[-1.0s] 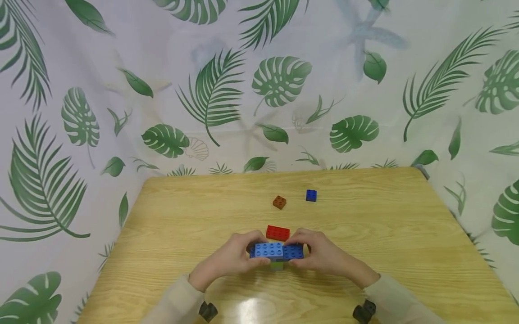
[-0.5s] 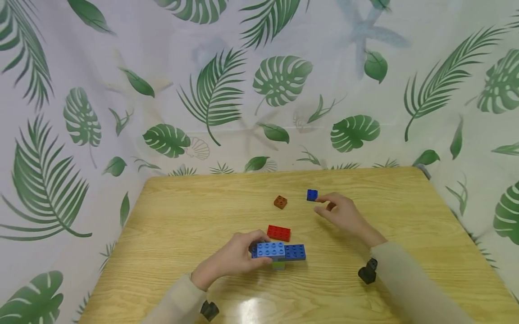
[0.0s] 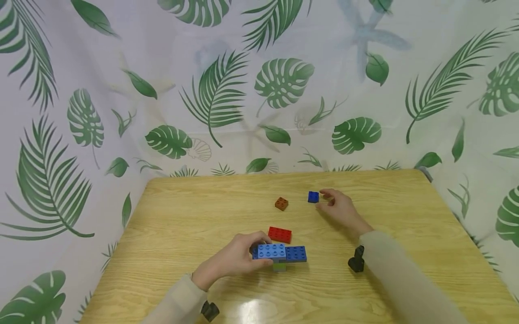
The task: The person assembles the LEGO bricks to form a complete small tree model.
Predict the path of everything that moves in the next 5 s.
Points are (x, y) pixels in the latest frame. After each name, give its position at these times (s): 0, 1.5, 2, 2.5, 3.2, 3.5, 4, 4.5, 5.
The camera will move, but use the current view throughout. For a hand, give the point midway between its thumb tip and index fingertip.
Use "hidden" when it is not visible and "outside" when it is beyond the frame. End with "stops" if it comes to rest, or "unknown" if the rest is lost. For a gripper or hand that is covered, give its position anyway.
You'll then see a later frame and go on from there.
small dark blue square brick: (313, 197) (301, 209) (295, 229) (292, 244) (291, 249) stops
left hand: (280, 247) (280, 246) (280, 246) (280, 246) (279, 248) (280, 247) (279, 247) (277, 230) (280, 224)
right hand: (321, 195) (306, 207) (301, 225) (298, 239) (299, 246) stops

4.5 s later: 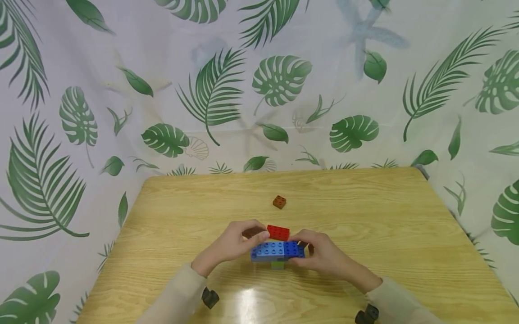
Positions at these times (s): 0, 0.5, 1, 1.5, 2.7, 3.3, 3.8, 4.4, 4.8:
red rectangular brick: (278, 232) (278, 232) (277, 232) (276, 230) (277, 238) (278, 242) (278, 244) (278, 243) (276, 240)
left hand: (276, 229) (278, 223) (280, 224) (279, 223) (278, 231) (279, 236) stops

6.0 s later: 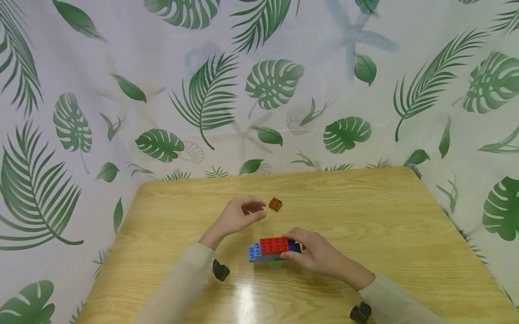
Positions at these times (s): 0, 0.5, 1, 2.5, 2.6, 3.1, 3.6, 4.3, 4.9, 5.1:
small brown square brick: (275, 204) (276, 205) (275, 204) (277, 210) (276, 214) (272, 227) (270, 234) (273, 241) stops
left hand: (274, 206) (280, 198) (283, 200) (282, 207) (281, 210) (278, 224) (276, 230) (278, 235) stops

